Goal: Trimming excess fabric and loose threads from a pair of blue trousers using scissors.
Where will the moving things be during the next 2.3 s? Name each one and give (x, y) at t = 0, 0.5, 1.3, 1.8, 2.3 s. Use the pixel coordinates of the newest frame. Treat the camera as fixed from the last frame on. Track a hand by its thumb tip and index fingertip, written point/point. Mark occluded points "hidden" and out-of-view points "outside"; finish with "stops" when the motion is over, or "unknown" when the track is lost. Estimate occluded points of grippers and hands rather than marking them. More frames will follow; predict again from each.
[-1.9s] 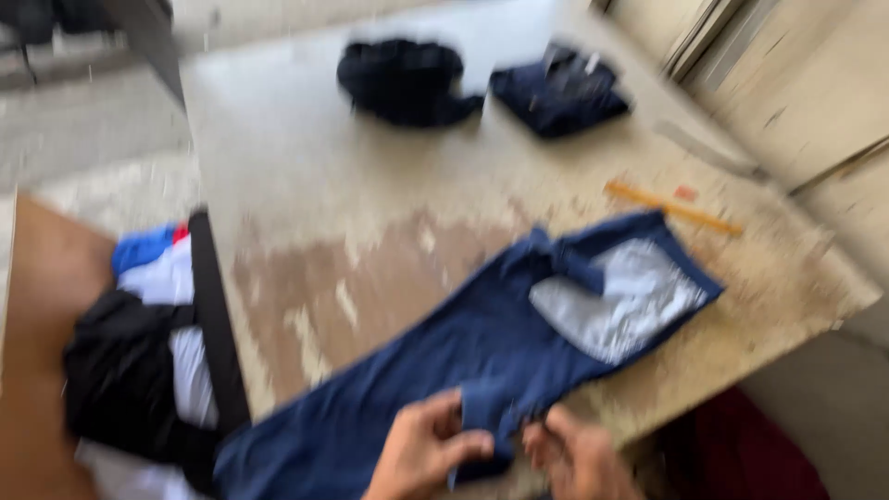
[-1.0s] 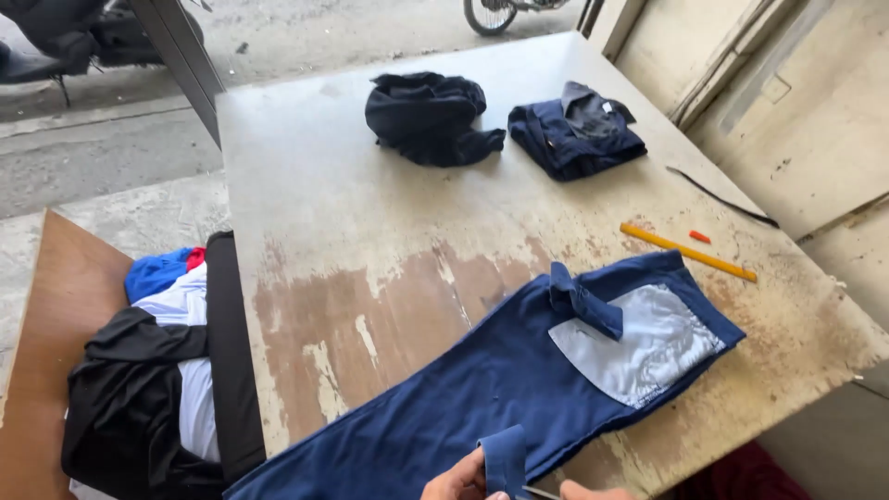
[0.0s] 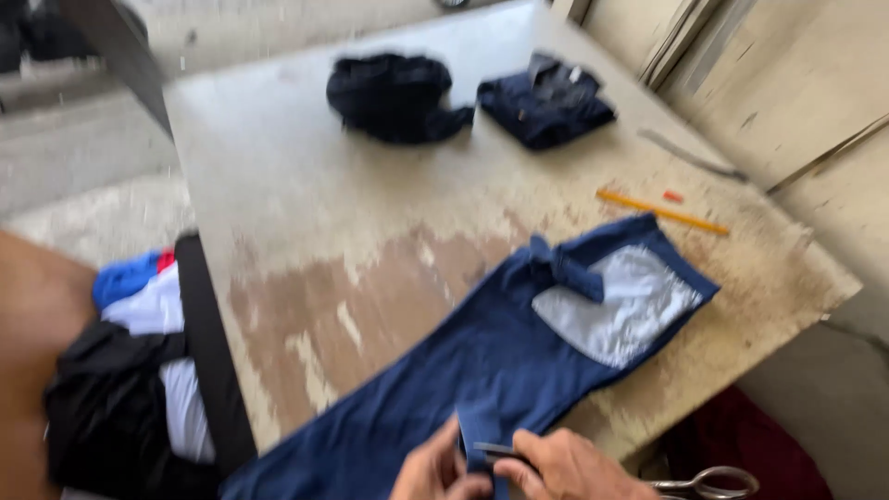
blue fabric cuff offcut: (481, 437) (479, 457) (468, 477) (469, 449) (482, 456)
left hand: (491, 482)/(477, 401) (489, 467)/(485, 420) outside/(475, 432) (480, 457)/(470, 419) (489, 461)/(486, 415)
right hand: (501, 471)/(525, 466) (507, 476)/(533, 483) (499, 457)/(527, 462) (500, 450)/(528, 463) (503, 455)/(533, 472)

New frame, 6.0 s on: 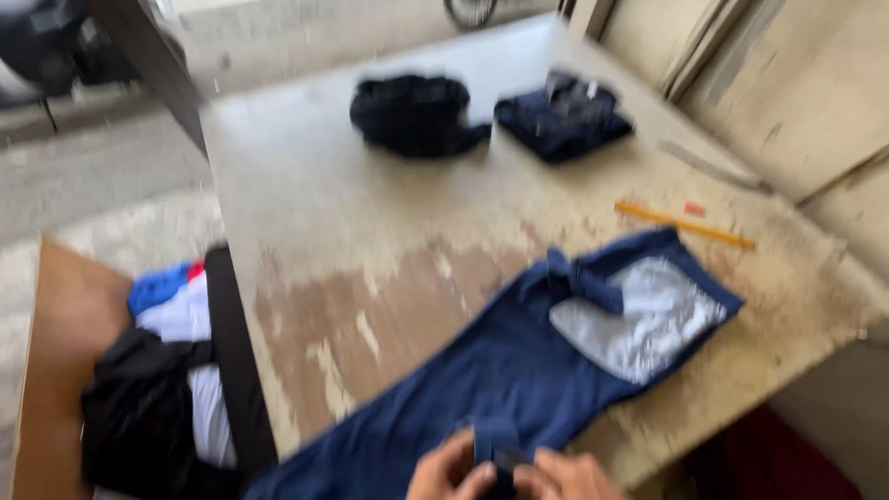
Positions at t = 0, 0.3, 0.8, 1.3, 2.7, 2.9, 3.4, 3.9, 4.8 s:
blue fabric cuff offcut: (496, 449) (502, 435) (507, 442) (506, 453) (494, 470) (497, 471) (492, 474) (476, 471) (518, 452)
large metal scissors: (517, 461) (557, 446) (544, 466) (540, 474) (528, 473) (527, 479) (523, 472) (533, 470) (570, 469)
left hand: (496, 465)/(499, 425) (505, 475)/(503, 414) (507, 468)/(507, 440) (511, 484)/(521, 443) (496, 482)/(493, 446) (499, 487)/(498, 450) (503, 495)/outside (491, 483)/(483, 429) (527, 483)/(515, 490)
right hand: (524, 469)/(532, 483) (546, 464)/(576, 481) (536, 483)/(571, 490) (532, 490)/(566, 497) (523, 487)/(559, 498) (520, 491)/outside (516, 487)/outside (530, 479)/(557, 492) (535, 478)/(587, 490)

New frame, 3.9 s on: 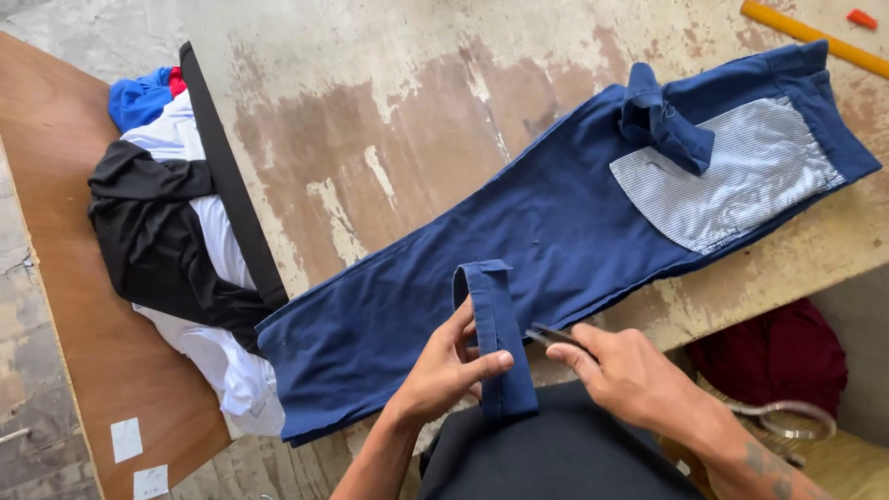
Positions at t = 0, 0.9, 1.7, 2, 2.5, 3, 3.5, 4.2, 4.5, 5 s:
blue fabric cuff offcut: (496, 337) (544, 321) (552, 325) (583, 335) (550, 331) (555, 309) (558, 307) (550, 315) (553, 322) (564, 328)
large metal scissors: (558, 339) (603, 344) (590, 355) (626, 367) (612, 334) (591, 363) (589, 354) (581, 356) (583, 360) (590, 351)
left hand: (513, 355)/(507, 293) (550, 351)/(535, 356) (557, 371)/(539, 374) (571, 377)/(531, 397) (521, 341)/(530, 357) (542, 339)/(542, 345) (555, 344)/(554, 346) (561, 353)/(555, 351) (552, 354)/(550, 355) (563, 358)/(561, 364)
right hand: (554, 349)/(581, 362) (560, 347)/(619, 367) (543, 356)/(589, 366) (561, 365)/(621, 379) (584, 347)/(587, 301) (577, 371)/(609, 388) (578, 361)/(607, 379) (574, 367)/(606, 379) (576, 368)/(601, 387) (588, 355)/(614, 369)

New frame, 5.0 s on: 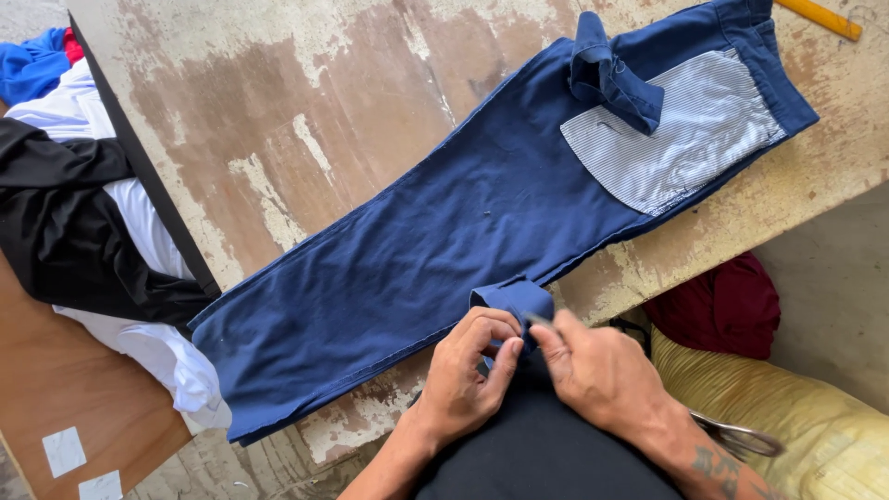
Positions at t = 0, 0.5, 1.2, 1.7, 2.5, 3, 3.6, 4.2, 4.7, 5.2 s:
blue fabric cuff offcut: (514, 307) (543, 272) (607, 255) (654, 308) (607, 277) (614, 276) (608, 249) (520, 244) stops
large metal scissors: (545, 325) (623, 291) (692, 264) (750, 291) (666, 304) (711, 256) (682, 256) (654, 225) (578, 272) (573, 269)
left hand: (514, 338)/(512, 344) (554, 304)/(539, 322) (619, 310)/(596, 323) (683, 354)/(649, 388) (630, 328)/(599, 348) (658, 321)/(624, 354) (598, 239)/(600, 241) (546, 271)/(518, 221) (552, 271)/(527, 225) (555, 272)/(516, 226)
right hand: (542, 329)/(568, 340) (556, 289)/(567, 301) (625, 282)/(647, 288) (652, 305)/(689, 306) (603, 316)/(654, 311) (628, 254)/(701, 262) (620, 268)/(612, 265) (671, 199)/(631, 218) (588, 287)/(615, 280) (581, 285)/(604, 278)

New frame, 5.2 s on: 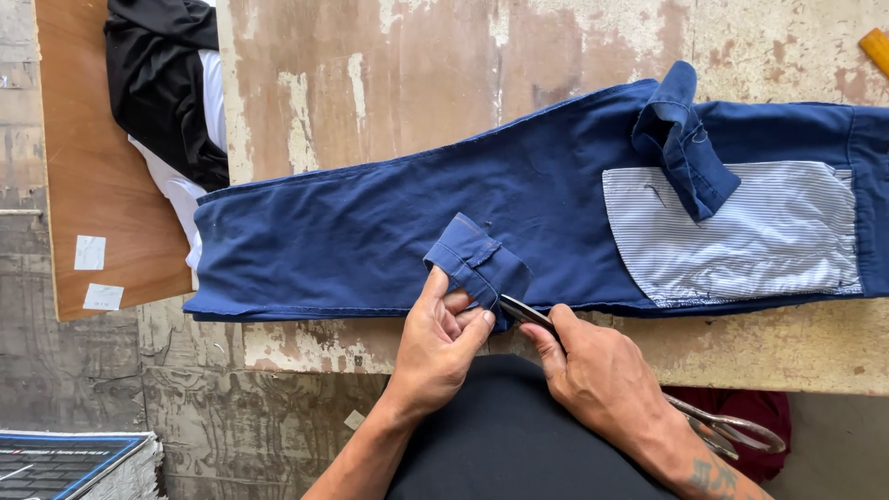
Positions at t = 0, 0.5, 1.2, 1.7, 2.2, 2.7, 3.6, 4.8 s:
blue fabric cuff offcut: (481, 267) (485, 273) (494, 278) (526, 294) (515, 308) (549, 280) (545, 279) (570, 304)
large metal scissors: (532, 317) (529, 315) (566, 310) (596, 315) (614, 304) (594, 306) (576, 334) (625, 346)
left hand: (494, 311)/(482, 249) (498, 312)/(488, 250) (504, 320)/(497, 261) (530, 336)/(501, 336) (557, 355)/(522, 384) (535, 317)/(529, 323) (543, 319)/(529, 335) (552, 346)/(525, 351)
right hand: (529, 334)/(558, 339) (525, 332)/(562, 341) (541, 339)/(575, 324) (536, 308)/(601, 330) (549, 283)/(593, 332) (604, 324)/(587, 325) (574, 357)/(618, 363) (566, 332)/(593, 348)

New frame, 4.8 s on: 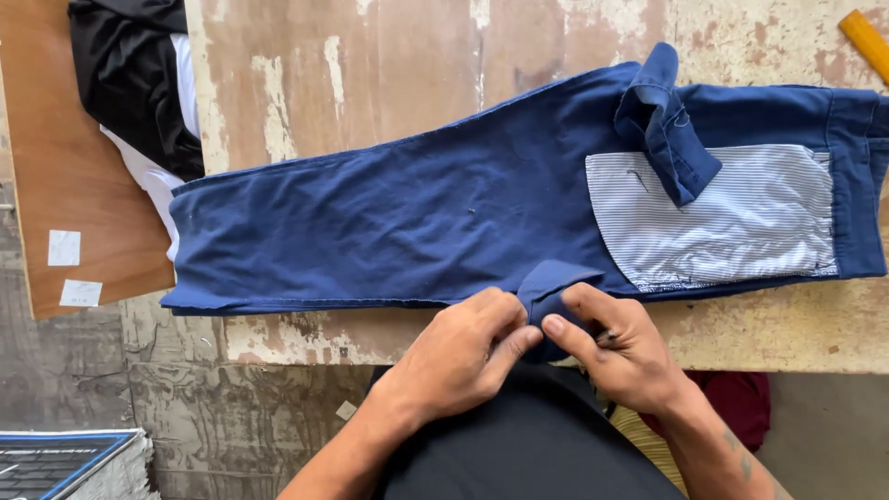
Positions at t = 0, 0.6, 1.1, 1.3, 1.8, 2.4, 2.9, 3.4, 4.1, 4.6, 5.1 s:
blue fabric cuff offcut: (553, 297) (530, 315) (525, 293) (527, 295) (525, 288) (514, 288) (521, 299) (527, 310) (521, 324) (503, 293) (510, 292)
large metal scissors: (607, 337) (612, 329) (571, 341) (570, 341) (571, 341) (565, 341) (591, 316) (609, 343) (620, 328) (590, 361) (556, 332)
left hand: (535, 340)/(508, 346) (526, 353)/(515, 369) (532, 338)/(526, 340) (537, 337)/(527, 341) (543, 334)/(526, 346) (539, 330)/(517, 352) (541, 343)/(520, 354) (527, 346)/(505, 340) (535, 370)/(504, 400) (513, 336)/(486, 363) (527, 336)/(505, 361)
right hand: (549, 325)/(576, 340) (559, 320)/(575, 303) (571, 366)/(606, 373) (570, 367)/(610, 374) (570, 369)/(614, 377) (561, 364)/(606, 373) (547, 322)/(577, 328) (551, 322)/(566, 344) (541, 316)/(595, 350) (605, 355)/(586, 372) (551, 355)/(595, 357)

